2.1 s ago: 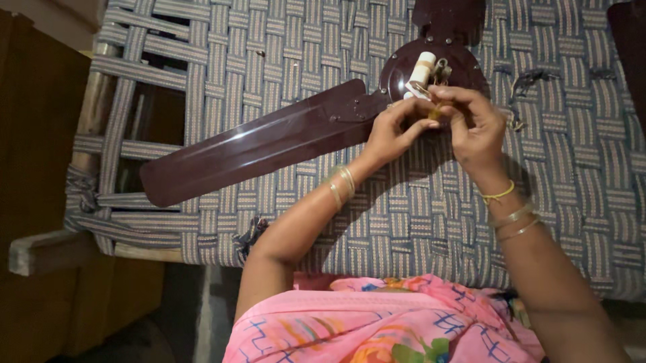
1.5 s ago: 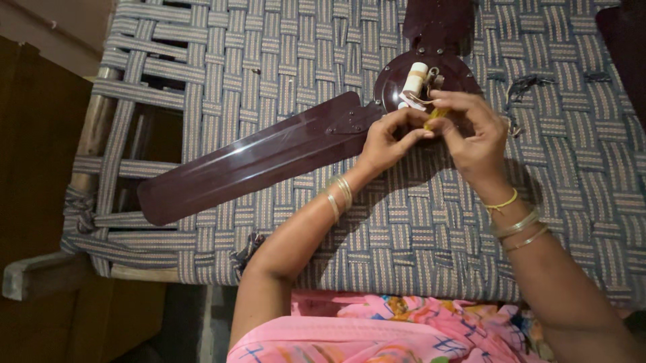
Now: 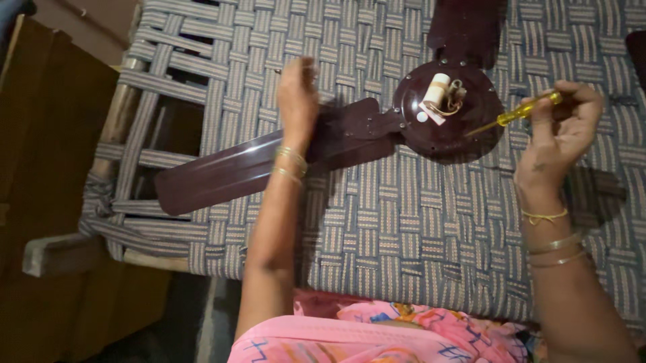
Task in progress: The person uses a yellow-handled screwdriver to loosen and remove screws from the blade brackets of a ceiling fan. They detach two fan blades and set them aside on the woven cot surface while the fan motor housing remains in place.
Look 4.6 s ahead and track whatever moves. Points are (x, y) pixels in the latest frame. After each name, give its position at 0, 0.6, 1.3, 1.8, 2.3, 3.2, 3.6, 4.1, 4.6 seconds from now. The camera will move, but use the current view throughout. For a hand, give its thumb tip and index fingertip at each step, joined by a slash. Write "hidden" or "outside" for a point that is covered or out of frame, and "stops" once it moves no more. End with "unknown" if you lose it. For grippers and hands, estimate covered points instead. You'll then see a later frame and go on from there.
yellow-handled screwdriver: (515, 114) (511, 116) (433, 125) (433, 126) (425, 119) (428, 113) (429, 109) (426, 111) (424, 114)
maroon fan blade: (271, 158) (271, 158) (273, 157) (275, 180) (274, 183) (278, 178) stops
small metal screw: (306, 63) (269, 76) (278, 74) stops
left hand: (307, 75)/(309, 63) (270, 85)/(266, 64) (382, 162)/(366, 90) (386, 160)/(367, 100) (404, 144)/(407, 119) (420, 127)/(423, 112) (421, 127)/(417, 117) (420, 128)/(418, 116) (421, 124)/(421, 112)
right hand: (538, 97)/(556, 92) (529, 96)/(548, 86) (436, 125)/(447, 113) (433, 125)/(445, 113) (426, 115)/(431, 99) (432, 109)/(429, 103) (426, 112)/(423, 95) (422, 114)/(422, 96) (430, 108)/(425, 101)

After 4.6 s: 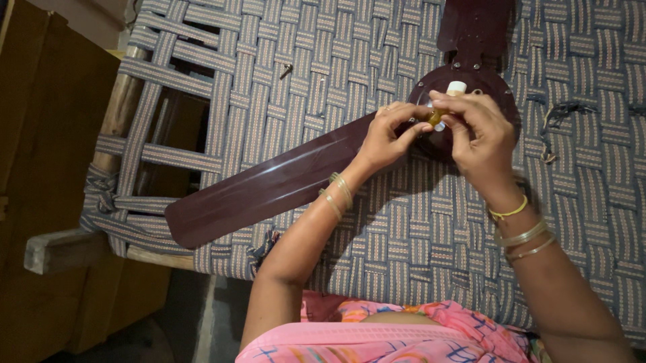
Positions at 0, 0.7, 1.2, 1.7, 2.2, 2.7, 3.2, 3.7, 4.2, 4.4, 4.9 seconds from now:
left hand: (430, 128)/(431, 115) (432, 132)/(433, 111) (430, 129)/(429, 111) (431, 130)/(434, 109) (428, 131)/(433, 112) (430, 132)/(433, 116) (425, 132)/(428, 117) (431, 129)/(429, 115) (426, 129)/(433, 109) (427, 130)/(436, 104) (431, 132)/(426, 118)
right hand: (442, 113)/(438, 106) (439, 115)/(446, 109) (440, 116)/(441, 107) (442, 119)/(441, 110) (443, 116)/(443, 110) (436, 119)/(443, 115) (431, 126)/(438, 112) (441, 120)/(442, 109) (434, 124)/(444, 110) (441, 116)/(449, 109) (438, 119)/(441, 107)

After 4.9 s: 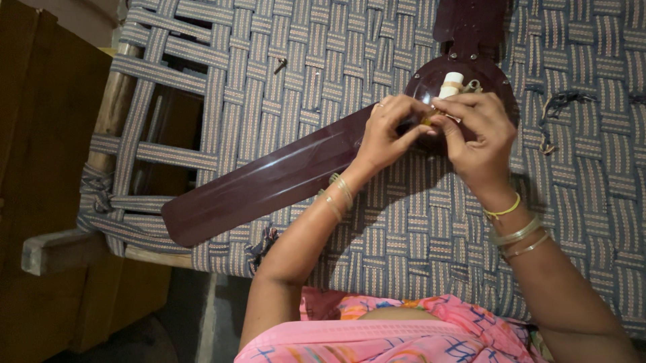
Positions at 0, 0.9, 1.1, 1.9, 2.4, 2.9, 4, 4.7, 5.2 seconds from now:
yellow-handled screwdriver: (429, 120) (431, 120) (431, 118) (437, 117) (436, 120) (449, 113) (460, 104) (430, 105) (430, 105)
small metal screw: hidden hidden hidden hidden hidden (416, 127) (268, 72) (284, 89) (284, 89)
left hand: (428, 129)/(423, 114) (428, 134)/(427, 113) (426, 129)/(421, 114) (428, 131)/(426, 117) (416, 135)/(421, 112) (415, 135)/(413, 125) (267, 73)/(264, 66) (400, 137)/(391, 109) (402, 136)/(392, 109)
right hand: (435, 116)/(437, 103) (442, 116)/(437, 103) (432, 120)/(434, 103) (434, 116)/(437, 104) (449, 114)/(438, 103) (469, 102)/(462, 95) (468, 93)/(478, 84) (433, 104)/(444, 91) (432, 104)/(444, 93)

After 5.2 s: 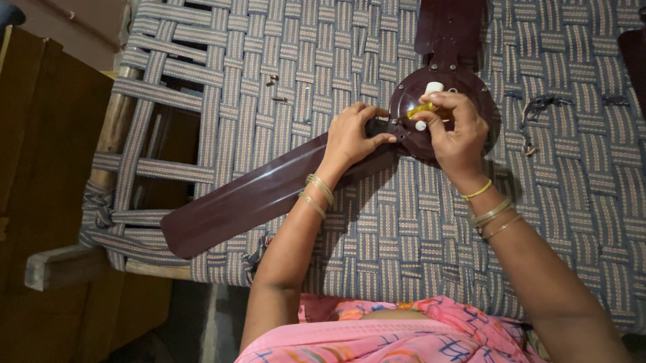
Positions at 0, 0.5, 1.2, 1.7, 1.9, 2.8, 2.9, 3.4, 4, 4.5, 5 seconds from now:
yellow-handled screwdriver: (420, 110) (421, 108) (421, 107) (416, 108) (416, 108) (400, 100) (397, 101) (396, 104) (396, 105) (396, 103) (395, 97)
left hand: (395, 141)/(384, 115) (396, 141)/(384, 115) (395, 141)/(384, 115) (395, 141)/(382, 119) (395, 141)/(384, 114) (396, 114)/(396, 102) (398, 113)/(395, 103) (396, 115)/(400, 105) (402, 116)/(403, 99) (400, 115)/(399, 92) (399, 110)/(391, 98)
right hand: (422, 109)/(433, 98) (417, 108)/(432, 97) (415, 107)/(432, 99) (412, 106)/(425, 101) (415, 104)/(426, 99) (397, 104)/(396, 90) (393, 104)/(392, 91) (411, 103)/(391, 92) (406, 103)/(396, 96) (400, 103)/(393, 93) (396, 99)/(397, 89)

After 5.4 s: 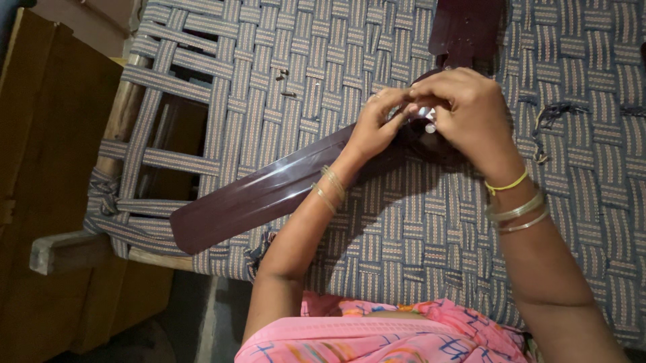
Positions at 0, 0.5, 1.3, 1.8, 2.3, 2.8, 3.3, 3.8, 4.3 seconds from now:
left hand: (416, 109)/(418, 92) (418, 109)/(417, 86) (417, 106)/(415, 89) (418, 107)/(412, 88) (417, 108)/(414, 86) (415, 108)/(410, 89) (417, 106)/(411, 94) (408, 103)/(411, 88) (395, 131)/(394, 111)
right hand: (427, 98)/(417, 92) (430, 95)/(416, 91) (420, 94)/(419, 85) (420, 94)/(417, 85) (417, 94)/(416, 84) (416, 98)/(412, 87) (417, 95)/(417, 86) (426, 87)/(423, 84) (435, 82)/(432, 71)

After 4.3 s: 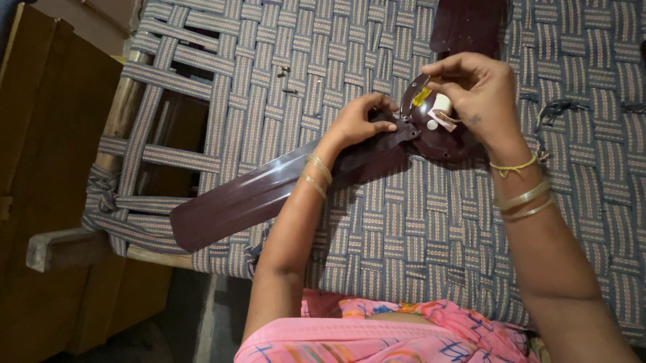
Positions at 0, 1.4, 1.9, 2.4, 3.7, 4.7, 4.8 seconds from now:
yellow-handled screwdriver: (421, 96) (394, 91) (443, 63) (426, 79) (429, 84) (584, 27) (582, 28)
maroon fan blade: (285, 186) (284, 185) (283, 186) (284, 186) (284, 185) (296, 174) (296, 174)
small metal screw: (407, 118) (407, 118) (407, 118) (407, 118) (407, 118) (274, 76) (271, 77)
left hand: (393, 130)/(392, 110) (400, 113)/(402, 98) (399, 125)/(398, 107) (398, 128)/(395, 111) (410, 126)/(399, 115) (275, 77)/(271, 78) (273, 81)/(269, 81)
right hand: (432, 80)/(429, 69) (402, 109)/(401, 89) (430, 76)/(437, 61) (420, 90)/(432, 56) (427, 84)/(431, 69) (601, 33)/(601, 30) (601, 34)/(602, 31)

